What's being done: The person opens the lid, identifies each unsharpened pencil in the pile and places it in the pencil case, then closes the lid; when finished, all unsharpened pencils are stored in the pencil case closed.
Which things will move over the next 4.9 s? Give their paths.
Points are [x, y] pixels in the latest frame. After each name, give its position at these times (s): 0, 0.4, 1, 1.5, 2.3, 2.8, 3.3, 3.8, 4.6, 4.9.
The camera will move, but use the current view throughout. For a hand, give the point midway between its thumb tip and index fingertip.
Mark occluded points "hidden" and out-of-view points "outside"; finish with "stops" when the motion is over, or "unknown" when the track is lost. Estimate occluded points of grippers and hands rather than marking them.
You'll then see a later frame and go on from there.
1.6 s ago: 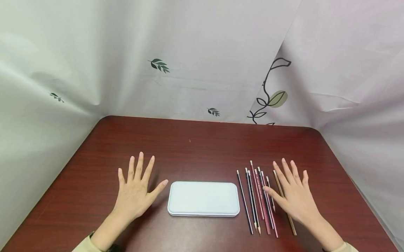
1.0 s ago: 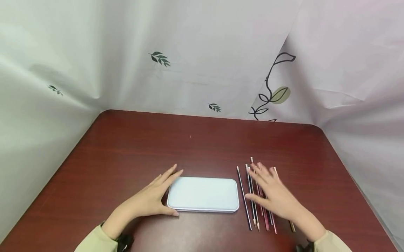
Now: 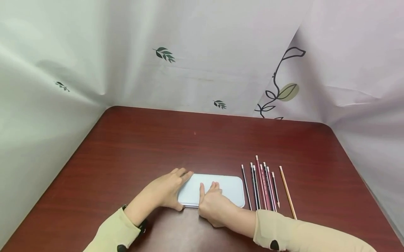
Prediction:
pale blue pencil case: [210, 191] [210, 192] [207, 191] [208, 190] [210, 181] [210, 178] [210, 177] [210, 177] stops
dark striped unsharpened pencil: [248, 196] [248, 196] [248, 196] [248, 196] [248, 196] [248, 196] [248, 196] [248, 195] [252, 189] [251, 176]
right hand: [199, 200] [199, 201] [215, 202] [228, 194] [232, 157] [233, 155] [253, 184] [246, 195] [250, 186] [249, 173]

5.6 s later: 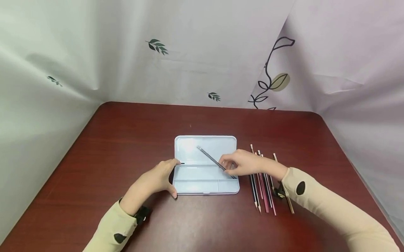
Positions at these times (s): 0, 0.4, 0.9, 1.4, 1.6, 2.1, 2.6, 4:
dark striped unsharpened pencil: [218, 163] [209, 171] [207, 179] stops
red unsharpened pencil: [258, 177] [258, 177] [258, 177] [258, 177] [258, 177] [258, 177] [254, 167] [226, 152]
right hand: [221, 171] [215, 178] [218, 177] [251, 168] [258, 171] [256, 171] [253, 169] [226, 161]

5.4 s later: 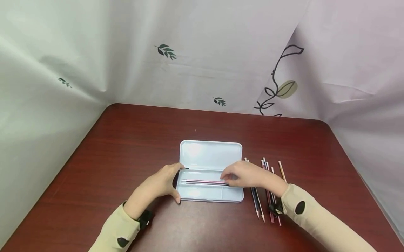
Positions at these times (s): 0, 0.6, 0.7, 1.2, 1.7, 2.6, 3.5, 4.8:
red unsharpened pencil: [267, 193] [267, 193] [267, 193] [267, 193] [262, 190] [259, 165] [222, 170] [211, 179]
right hand: [221, 183] [253, 179] [258, 181] [268, 187] [260, 187] [258, 166] [223, 175] [223, 178]

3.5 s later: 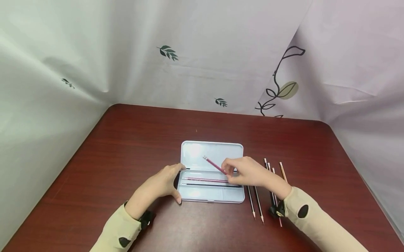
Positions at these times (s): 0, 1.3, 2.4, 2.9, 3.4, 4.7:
red unsharpened pencil: [223, 171] [212, 179] stops
dark striped unsharpened pencil: [272, 194] [272, 194] [272, 194] [272, 194] [274, 189] [261, 162]
right hand: [224, 176] [224, 178] [269, 186] [269, 185] [271, 187] [258, 163]

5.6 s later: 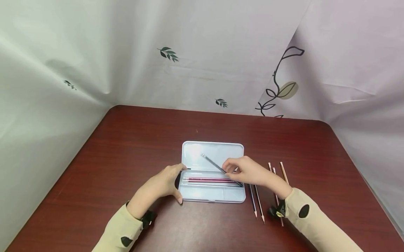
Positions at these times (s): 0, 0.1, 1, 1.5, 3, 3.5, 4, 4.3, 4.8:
dark striped unsharpened pencil: [222, 170] [219, 174] [212, 184] stops
pink striped unsharpened pencil: [276, 197] [276, 197] [276, 197] [276, 197] [274, 186] [257, 152] [224, 168] [214, 180] [214, 181]
right hand: [222, 175] [220, 178] [224, 180] [252, 177] [277, 206] [255, 173] [230, 181] stops

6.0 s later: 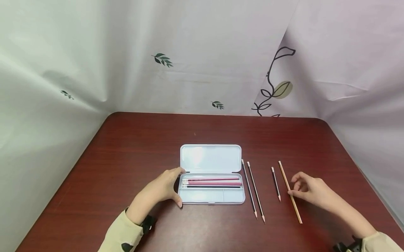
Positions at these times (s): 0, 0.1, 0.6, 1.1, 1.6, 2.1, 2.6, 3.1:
yellow unsharpened pencil: [290, 192] [290, 192] [291, 186] [265, 159] [230, 158] [212, 174] [211, 181] [211, 181]
left hand: [180, 192] [180, 192] [180, 192] [180, 192] [180, 193] [180, 192] [180, 192] [178, 150]
right hand: [290, 190] [290, 192] [291, 190] [264, 167] [229, 167] [218, 179] [217, 183] [226, 149]

